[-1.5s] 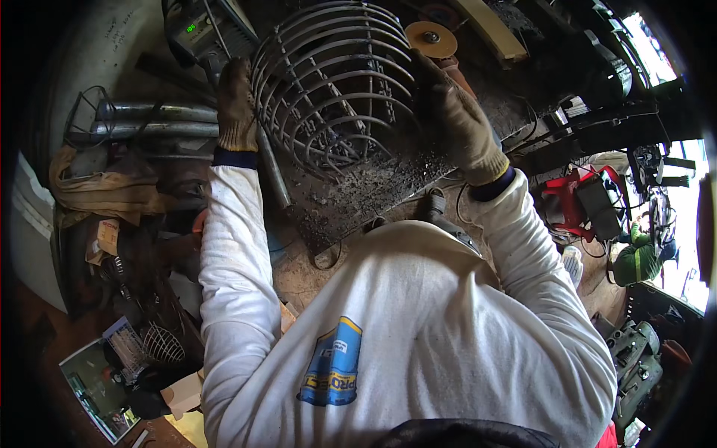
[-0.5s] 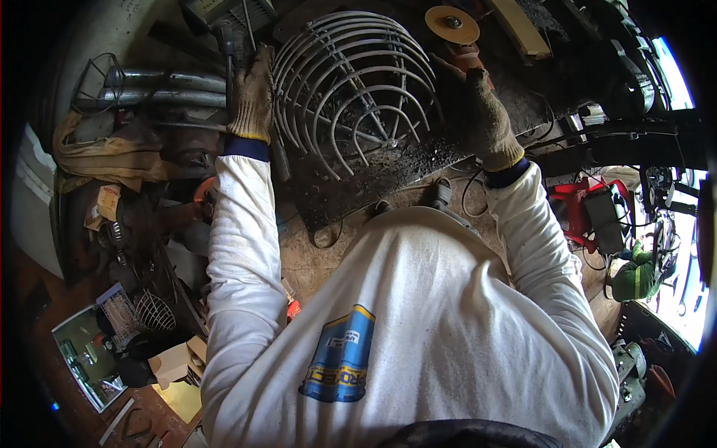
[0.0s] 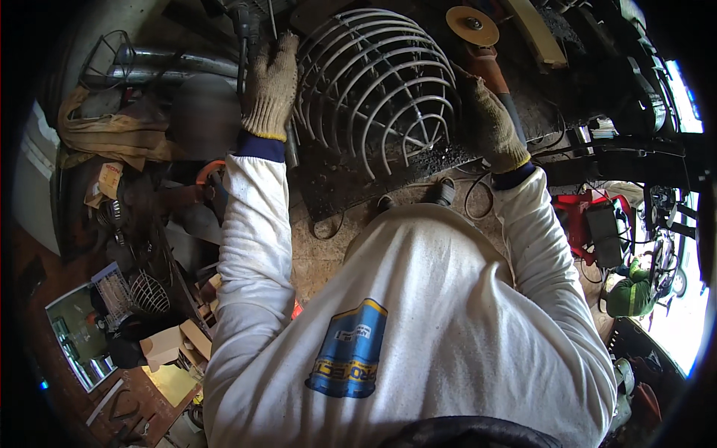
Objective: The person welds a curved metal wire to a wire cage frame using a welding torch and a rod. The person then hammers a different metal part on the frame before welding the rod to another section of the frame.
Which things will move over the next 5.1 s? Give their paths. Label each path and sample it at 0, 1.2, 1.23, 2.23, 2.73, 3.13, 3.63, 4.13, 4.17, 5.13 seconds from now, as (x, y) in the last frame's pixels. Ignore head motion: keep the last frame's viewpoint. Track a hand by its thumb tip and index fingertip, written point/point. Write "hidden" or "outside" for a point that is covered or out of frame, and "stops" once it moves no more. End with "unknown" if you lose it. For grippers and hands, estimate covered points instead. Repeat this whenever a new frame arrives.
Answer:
domed wire cage frame: (376, 90) (391, 89) (391, 89) (403, 80) (389, 85) (373, 86) (376, 86) (375, 93) (376, 93) (369, 96)
thin curved metal rod: (272, 25) (293, 92) (293, 93) (297, 98) (224, 18) (253, 26) (255, 24) (257, 31) (258, 32) (263, 34)
left hand: (286, 42)/(281, 43) (299, 43)/(293, 38) (299, 42)/(294, 37) (294, 39)/(305, 30) (252, 50)/(272, 71) (267, 58)/(288, 59) (270, 60)/(287, 57) (275, 56)/(286, 57) (274, 56)/(286, 57) (278, 63)/(285, 63)
right hand: (475, 78)/(443, 67) (474, 73)/(459, 65) (475, 72)/(461, 64) (500, 68)/(471, 55) (537, 112)/(457, 61) (494, 87)/(452, 62) (490, 107)/(455, 65) (474, 101)/(441, 67) (474, 100)/(441, 67) (470, 104)/(442, 73)

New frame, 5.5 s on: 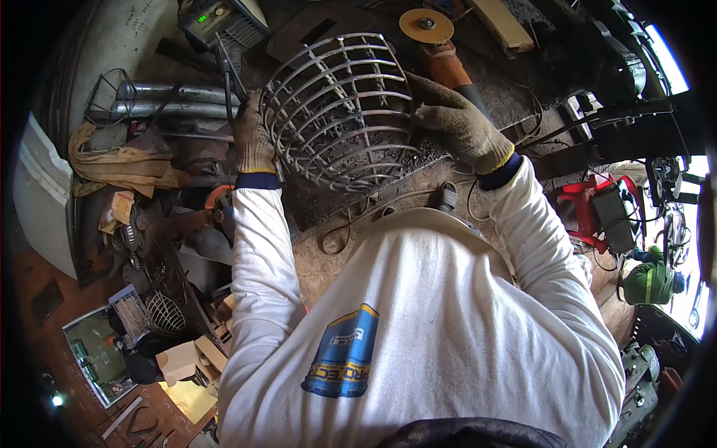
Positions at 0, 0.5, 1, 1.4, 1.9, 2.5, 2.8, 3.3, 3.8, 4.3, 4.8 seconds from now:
domed wire cage frame: (337, 112) (337, 110) (331, 110) (333, 112) (334, 113) (325, 90) (332, 92) stops
thin curved metal rod: (232, 67) (230, 67) (230, 66) (247, 67) (248, 63) (233, 46) (235, 51) (299, 123) (341, 153) (334, 151) (340, 142)
left hand: (254, 92)/(261, 94) (253, 93)/(258, 92) (249, 87)/(258, 87) (260, 84)/(275, 89) (260, 83)/(272, 87) (248, 60)/(249, 64) (251, 70)/(255, 72) (292, 196)/(284, 170) (317, 230)/(315, 199) (324, 250)/(312, 217) (357, 225)/(336, 192)
right hand: (419, 113)/(394, 81) (401, 125)/(388, 74) (406, 113)/(396, 82) (398, 138)/(398, 103) (395, 137)/(398, 112) (381, 97)/(393, 87) (386, 106)/(395, 91) (410, 122)/(417, 94) (405, 137)/(404, 113) (398, 135)/(395, 111) (382, 128)/(382, 102)

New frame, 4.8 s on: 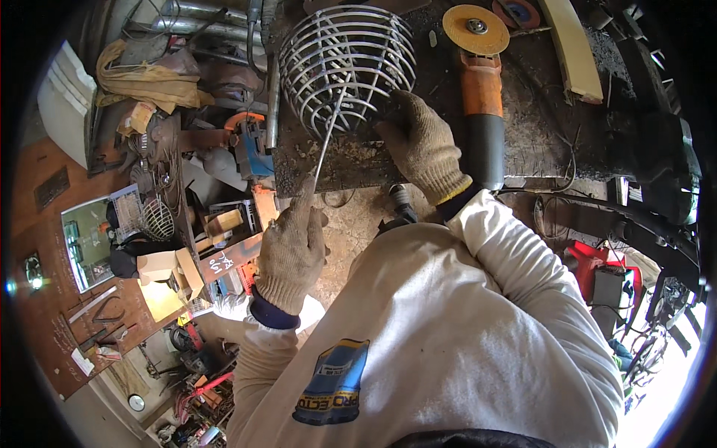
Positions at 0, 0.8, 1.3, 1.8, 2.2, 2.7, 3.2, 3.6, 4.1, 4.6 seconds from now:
thin curved metal rod: (330, 129) (341, 128) (312, 161) (337, 135) (346, 124) (346, 132) stops
welding torch (electrode holder with electrode): (661, 230) (661, 230) (661, 230) (681, 247) (684, 248) (673, 240) stops
left hand: (318, 217)/(310, 178) (323, 211)/(322, 176) (312, 210)/(305, 188) (327, 201)/(321, 169) (336, 200)/(327, 164) (337, 207)/(329, 169) (332, 213)/(325, 179) stops
right hand: (384, 125)/(396, 96) (404, 169)/(421, 130) (648, 211)/(657, 219) (647, 203)/(652, 227) (659, 202)/(658, 209) (498, 132)/(512, 102) (394, 17)/(375, 4) (394, 31)/(370, 14) (399, 36)/(372, 27) (390, 54)/(362, 39)

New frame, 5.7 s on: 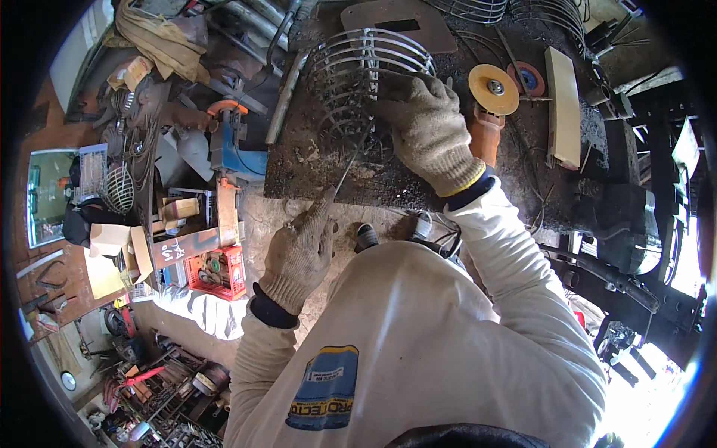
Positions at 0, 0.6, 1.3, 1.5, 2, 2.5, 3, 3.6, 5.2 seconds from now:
thin curved metal rod: (354, 157) (358, 147) (358, 143) (334, 166) (337, 149) (346, 158) (358, 142) (356, 145) (352, 134)
welding torch (electrode holder with electrode): (622, 284) (622, 284) (622, 284) (622, 284) (620, 279) (622, 303) (616, 307) (588, 242) (524, 199)
left hand: (324, 223)/(324, 190) (323, 223)/(329, 189) (325, 225)/(325, 187) (320, 221)/(317, 192) (313, 208)/(315, 178) (323, 211)/(328, 179) (328, 219)/(328, 181) (329, 223)/(329, 183) (312, 228)/(318, 195)
right hand: (402, 121)/(373, 106) (409, 153)/(390, 133) (524, 220)/(556, 206) (587, 259)/(605, 274) (593, 254)/(592, 270) (620, 271)/(613, 274) (599, 286)/(616, 287) (542, 283)/(564, 236) (526, 209)/(510, 193)

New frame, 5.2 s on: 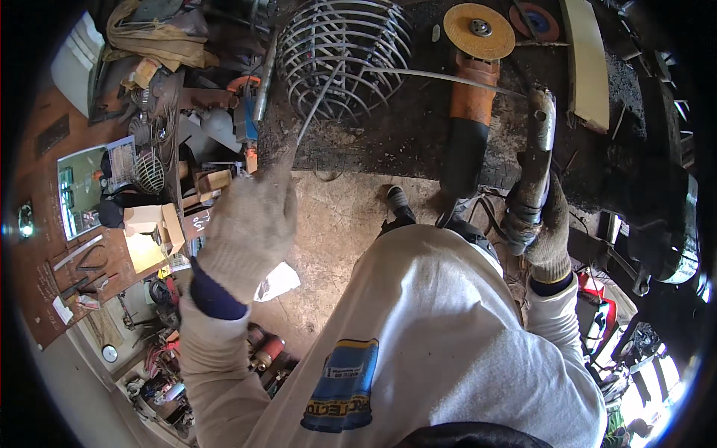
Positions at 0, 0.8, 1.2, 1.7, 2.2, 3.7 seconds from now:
thin curved metal rod: (316, 103) (328, 108) stops
welding torch (electrode holder with electrode): (533, 166) (529, 150) (522, 149) (518, 146) (511, 140) (516, 139)
left hand: (283, 201)/(285, 169) (310, 203)/(297, 160) (309, 203)/(301, 169) (311, 201)/(303, 159) (306, 194)/(301, 155) (317, 209)/(316, 177)
right hand: (539, 179)/(522, 158) (512, 189)/(518, 156) (508, 186)/(515, 150) (505, 189)/(519, 142) (500, 186)/(511, 139) (503, 186)/(514, 146)

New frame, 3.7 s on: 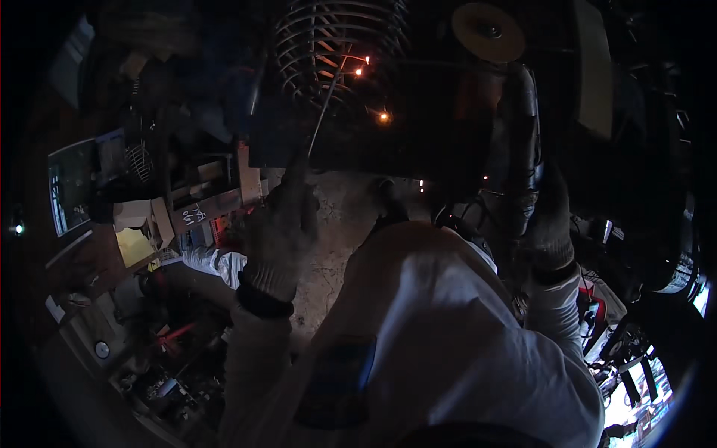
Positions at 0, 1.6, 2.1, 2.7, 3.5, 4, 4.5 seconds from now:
welding torch (electrode holder with electrode): (519, 146) (521, 146) (507, 147) (497, 145) stops
left hand: (309, 210)/(308, 177) (287, 207)/(288, 175) (299, 204)/(296, 164) (304, 206)/(300, 192) (303, 203)/(297, 159) (303, 200)/(301, 168) (304, 201)/(304, 175)
right hand: (502, 191)/(515, 150) (521, 187)/(514, 151) (497, 183)/(509, 146) (498, 178)/(500, 152) (487, 193)/(511, 143) (488, 182)/(502, 145) (493, 185)/(509, 150)

